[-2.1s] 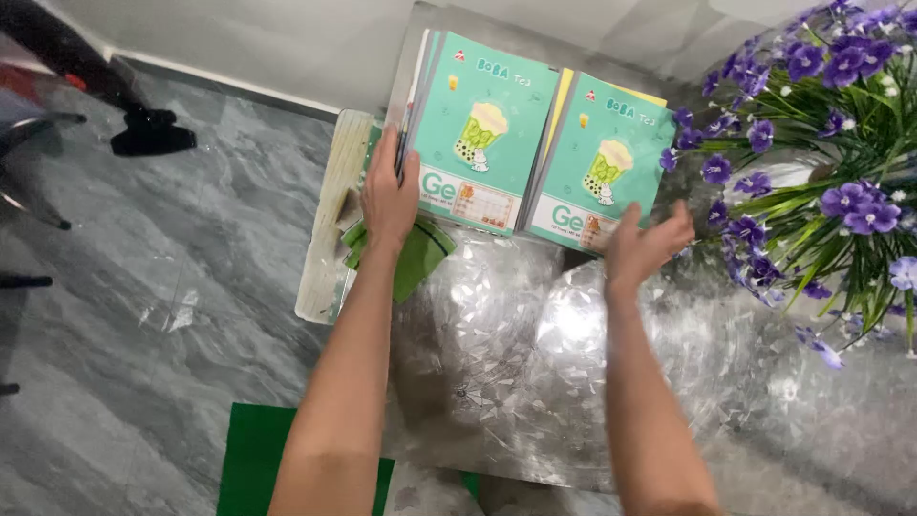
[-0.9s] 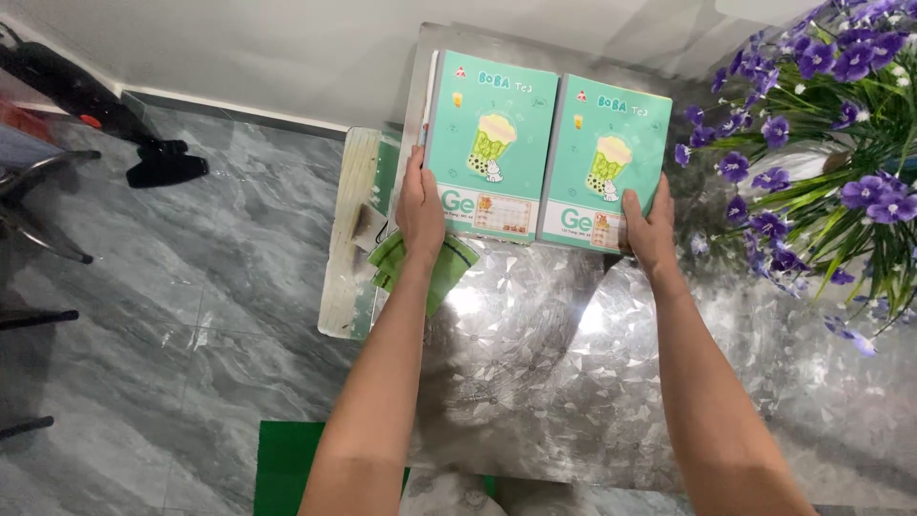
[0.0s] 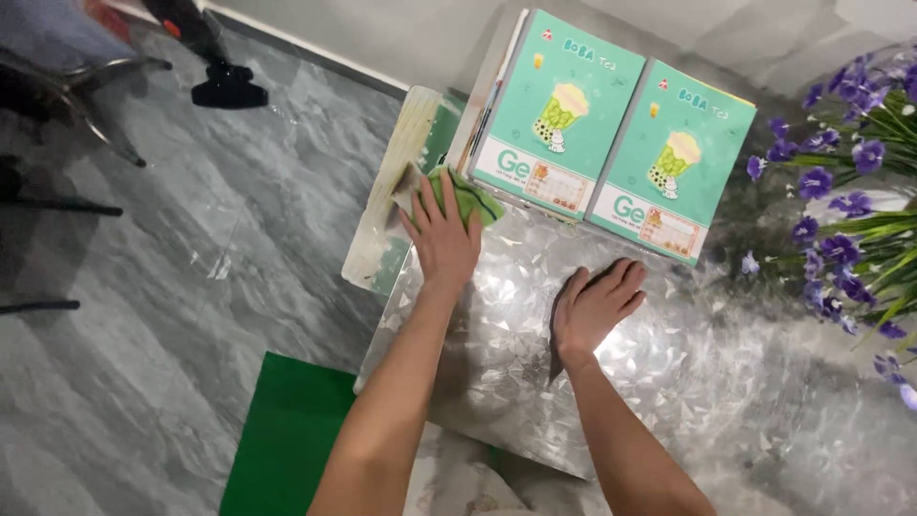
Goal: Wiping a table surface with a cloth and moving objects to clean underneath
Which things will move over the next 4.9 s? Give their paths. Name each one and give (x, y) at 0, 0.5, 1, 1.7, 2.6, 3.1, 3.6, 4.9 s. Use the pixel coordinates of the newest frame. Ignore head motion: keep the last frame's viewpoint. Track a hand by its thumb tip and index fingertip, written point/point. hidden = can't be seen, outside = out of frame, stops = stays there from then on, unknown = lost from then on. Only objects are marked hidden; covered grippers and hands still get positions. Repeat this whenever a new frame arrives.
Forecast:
green cloth: (458, 201) (395, 326) (439, 207) (427, 241) (444, 179) (510, 27) (436, 209) (413, 283)
left hand: (474, 210)/(442, 174) (398, 335)/(364, 315) (448, 213)/(414, 200) (433, 242)/(406, 232) (440, 170)/(442, 162) (501, 18)/(501, 4) (427, 205)/(425, 184) (437, 285)/(402, 262)

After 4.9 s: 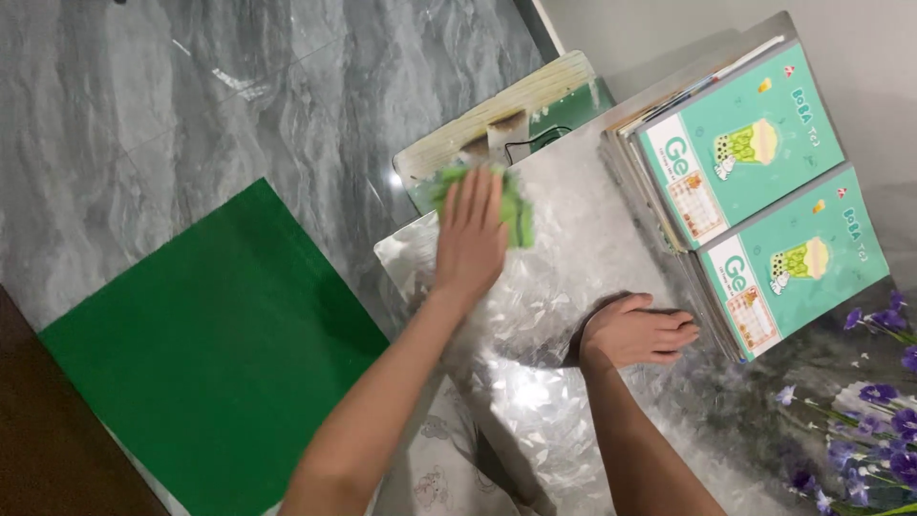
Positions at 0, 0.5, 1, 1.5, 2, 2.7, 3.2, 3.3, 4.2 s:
green cloth: (484, 205) (411, 251) (538, 182) (423, 235) (582, 142) (640, 99) (604, 258) (608, 265) (635, 318)
left hand: (505, 223)/(499, 175) (397, 259)/(388, 223) (542, 189)/(531, 156) (422, 240)/(415, 211) (578, 142)/(587, 114) (655, 93)/(660, 67) (607, 294)/(639, 254) (613, 296)/(636, 239) (519, 250)/(492, 200)
right hand: (645, 299)/(688, 315) (650, 299)/(688, 316) (646, 307)/(689, 324) (629, 295)/(666, 322) (622, 294)/(665, 315) (627, 289)/(674, 313) (628, 293)/(671, 320) (631, 312)/(663, 315) (591, 279)/(625, 280)

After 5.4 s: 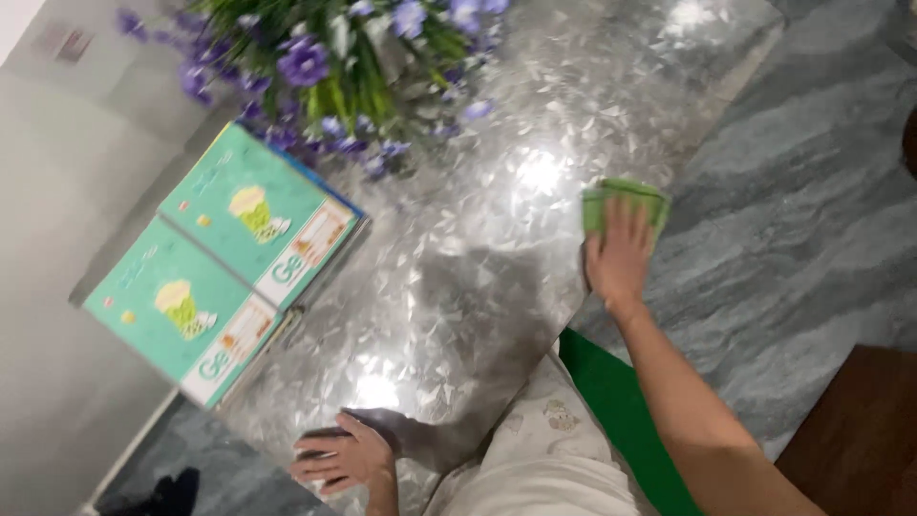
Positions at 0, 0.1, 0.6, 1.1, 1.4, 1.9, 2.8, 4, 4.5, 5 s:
green cloth: (625, 214) (644, 210) (654, 212) (613, 254) (657, 159) (615, 233) (621, 239) (683, 79) (637, 154) (675, 121)
left hand: (334, 412)/(291, 446) (360, 376)/(314, 395) (562, 261)/(483, 231) (568, 279)/(486, 233) (571, 278)/(486, 233) (571, 277)/(484, 235) (563, 282)/(481, 236) stops
right hand: (592, 231)/(611, 195) (622, 223)/(653, 201) (641, 219)/(673, 209) (576, 275)/(598, 244) (613, 179)/(626, 143) (580, 258)/(584, 223) (607, 247)/(647, 226) (645, 83)/(663, 57) (597, 177)/(609, 140) (633, 134)/(656, 103)

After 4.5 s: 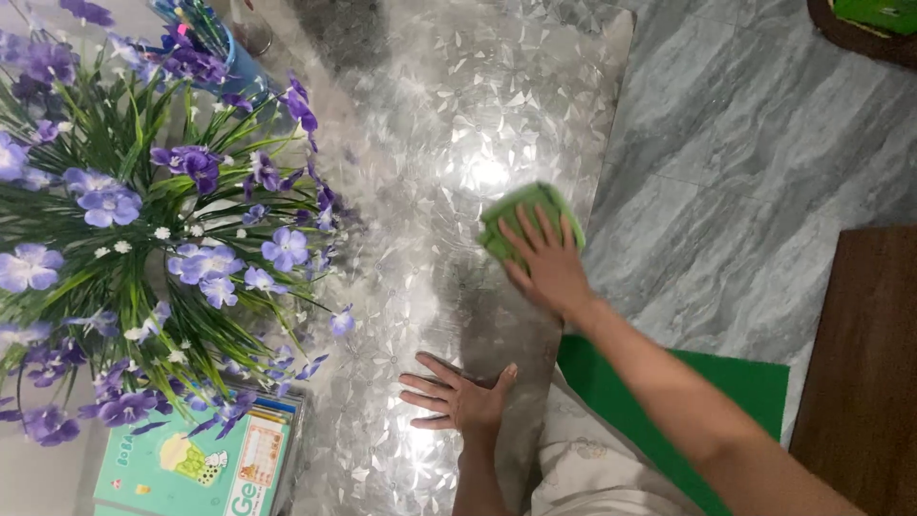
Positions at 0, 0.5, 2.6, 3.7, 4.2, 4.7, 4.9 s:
green cloth: (530, 225) (555, 175) (531, 80) (532, 20) (538, 156) (463, 124) (469, 225)
left hand: (517, 362)/(417, 362) (514, 361)/(415, 360) (454, 253)/(398, 346) (469, 353)/(411, 339) (468, 272)/(413, 334) (455, 260)/(393, 344) (454, 279)/(402, 341)
right hand: (501, 262)/(497, 220) (519, 202)/(528, 163) (498, 111)/(505, 70) (498, 43)/(510, 0) (515, 194)/(512, 148) (448, 160)/(437, 119) (473, 269)/(443, 242)

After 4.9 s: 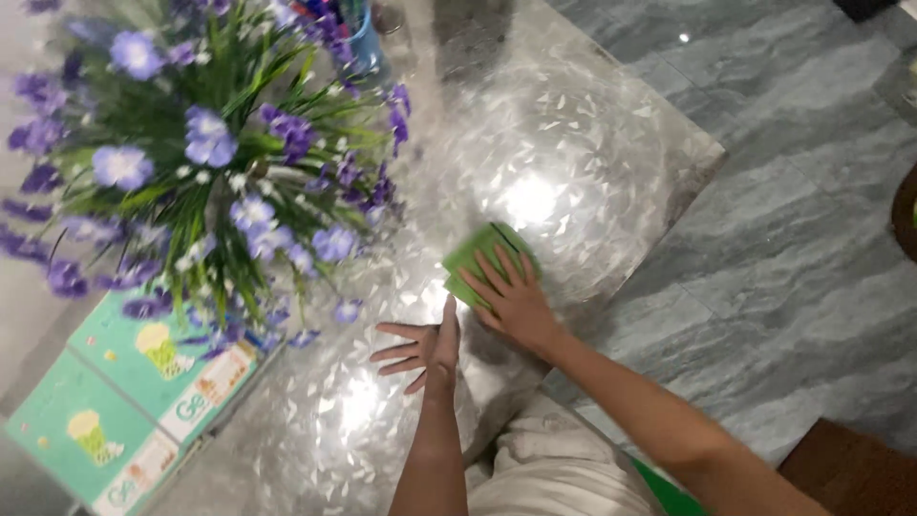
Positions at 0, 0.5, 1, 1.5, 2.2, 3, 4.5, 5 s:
green cloth: (489, 264) (508, 183) (481, 340) (415, 261) (434, 275) (335, 406) (325, 439) (395, 367)
left hand: (454, 299)/(383, 330) (408, 386)/(336, 414) (376, 428)/(309, 479) (375, 435)/(313, 481) (373, 439)/(310, 484) (371, 433)/(346, 457) (341, 506)/outside outside
right hand: (474, 302)/(459, 268) (473, 209)/(482, 169) (482, 384)/(456, 351) (395, 289)/(390, 253) (424, 308)/(407, 273) (353, 440)/(315, 428) (351, 470)/(311, 471) (418, 397)/(383, 391)

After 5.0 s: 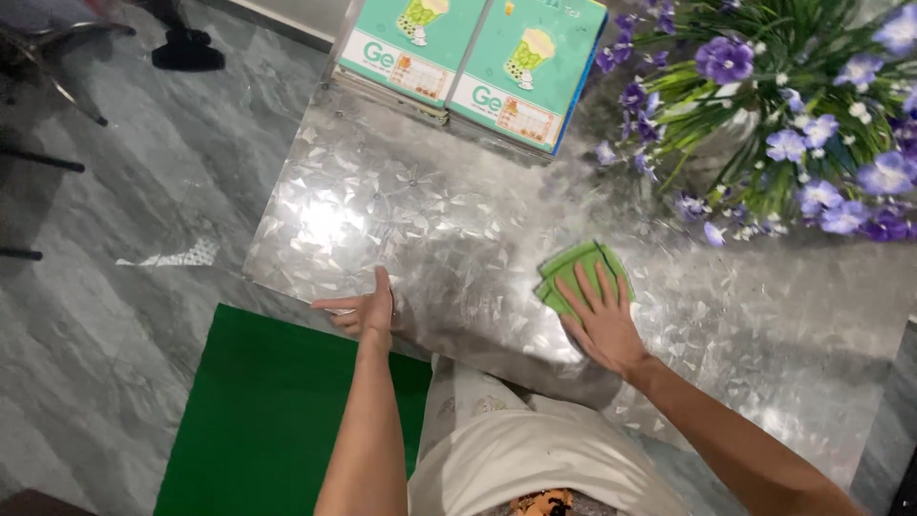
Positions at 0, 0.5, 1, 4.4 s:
green cloth: (583, 281) (434, 204) (588, 274) (658, 302)
left hand: (381, 270)/(322, 309) (393, 275)/(320, 314) (407, 286)/(328, 316) outside
right hand: (558, 311)/(549, 276) (412, 243)/(399, 211) (572, 312)/(557, 277) (623, 318)/(643, 288)

